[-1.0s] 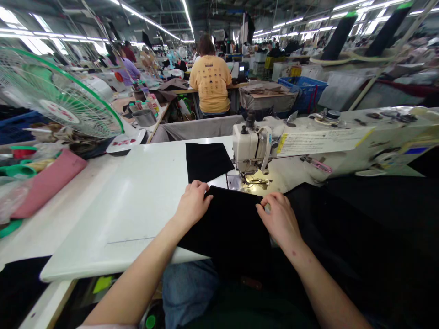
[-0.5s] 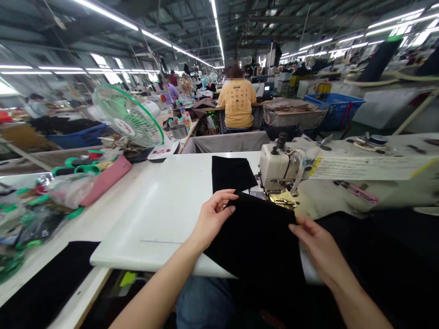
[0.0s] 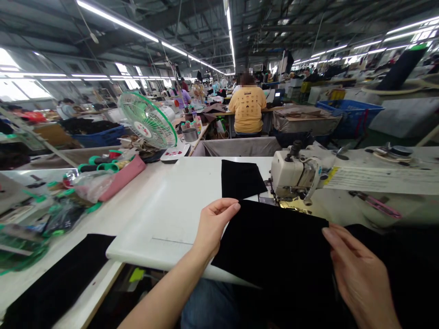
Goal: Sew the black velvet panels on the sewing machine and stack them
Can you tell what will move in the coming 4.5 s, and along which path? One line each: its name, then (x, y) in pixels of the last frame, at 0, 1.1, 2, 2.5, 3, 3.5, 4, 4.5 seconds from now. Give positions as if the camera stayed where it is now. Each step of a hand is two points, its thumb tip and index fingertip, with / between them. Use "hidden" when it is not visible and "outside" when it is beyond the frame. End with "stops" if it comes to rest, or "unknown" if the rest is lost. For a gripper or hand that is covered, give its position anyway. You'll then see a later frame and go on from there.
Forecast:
black velvet panel: (276, 249) (284, 252) (262, 255) (262, 238) (265, 229) (259, 199) (254, 180) (251, 182)
black velvet panel: hidden hidden hidden hidden hidden (397, 264) (415, 259) (342, 257)
left hand: (241, 206)/(239, 204) (242, 207)/(228, 204) (268, 208)/(269, 208) (274, 200)/(273, 200) (293, 288)/(301, 292) (281, 233)/(287, 236) (274, 206)/(280, 206) (311, 209)/(298, 205)
right hand: (323, 230)/(327, 226) (327, 223)/(324, 223) (309, 293)/(300, 294) (308, 282)/(297, 279) (312, 287)/(294, 274) (349, 262)/(342, 257) (410, 261)/(413, 266) outside/(370, 228)

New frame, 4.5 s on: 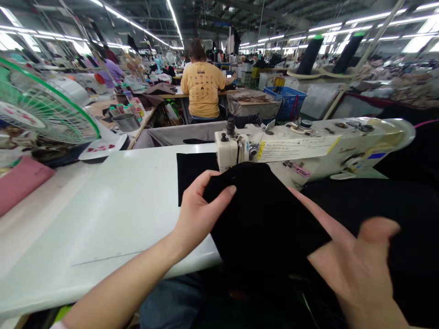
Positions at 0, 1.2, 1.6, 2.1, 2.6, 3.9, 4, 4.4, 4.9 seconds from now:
black velvet panel: (264, 224) (231, 265) (232, 242) (226, 241) (232, 240) (197, 243) (204, 250) (211, 246) (209, 231)
left hand: (240, 188)/(231, 187) (186, 319)/(205, 302) (200, 212)/(201, 212) (195, 212)/(195, 204) (188, 207)/(185, 206) (194, 190)/(196, 188) (210, 193)/(214, 194) (221, 192)/(222, 192) (224, 188)/(223, 181)
right hand: (337, 213)/(284, 193) (287, 265)/(279, 270) (248, 204)/(252, 206) (253, 212)/(256, 206) (268, 206)/(269, 199) (249, 242)/(252, 243) (247, 259)/(248, 264) (255, 255)/(245, 257) (253, 251)/(241, 249)

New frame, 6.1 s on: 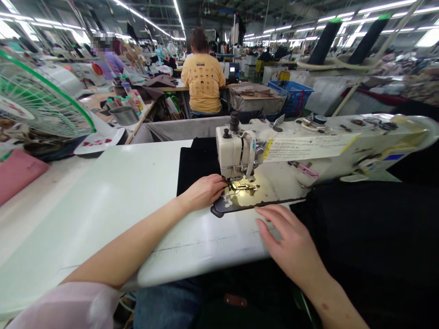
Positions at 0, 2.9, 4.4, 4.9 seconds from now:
black velvet panel: hidden (204, 288) (208, 243) (203, 247)
right hand: (263, 220)/(254, 210) (274, 310)/outside (248, 210)/(251, 206) unknown

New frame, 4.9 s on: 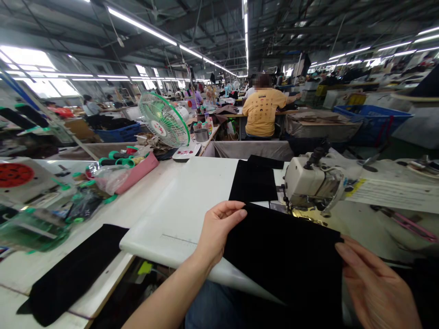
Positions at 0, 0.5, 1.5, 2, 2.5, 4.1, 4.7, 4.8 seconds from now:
black velvet panel: (285, 256) (286, 258) (273, 260) (273, 257) (276, 231) (264, 189) stops
black velvet panel: hidden hidden hidden hidden hidden (373, 269) (346, 258) (359, 243)
left hand: (249, 212)/(244, 207) (248, 208)/(242, 209) (272, 195)/(274, 195) (286, 210)/(285, 209) (302, 258)/(304, 257) (349, 259)/(356, 260) (331, 238)/(334, 246) (309, 177)/(302, 179)

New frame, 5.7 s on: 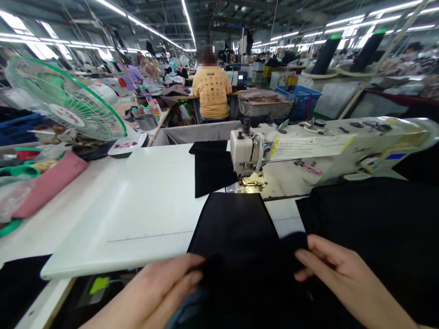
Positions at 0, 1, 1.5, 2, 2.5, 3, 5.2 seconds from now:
black velvet panel: (239, 251) (227, 229) (235, 230) (231, 228) (219, 221) (223, 232) (212, 170)
left hand: (196, 284)/(206, 270) (204, 195)/(204, 196) (200, 195)/(197, 196) (200, 196)/(191, 196) (202, 184)/(192, 185) (231, 188)/(233, 189) (253, 217)/(258, 190)
right hand: (290, 255)/(303, 270) (261, 211)/(264, 200) (274, 204)/(280, 200) (269, 199)/(271, 197) (264, 210)/(268, 206) (264, 247)/(256, 245) unknown

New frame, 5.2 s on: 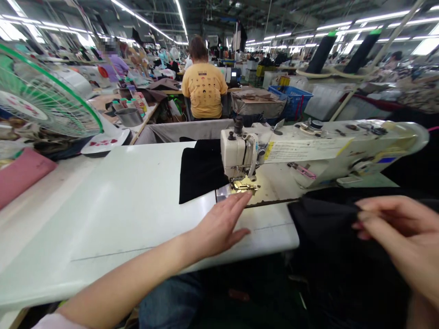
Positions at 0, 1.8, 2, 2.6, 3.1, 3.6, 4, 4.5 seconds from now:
black velvet panel: hidden hidden (236, 268) (231, 232) (230, 241) (225, 243) (221, 243) (222, 243)

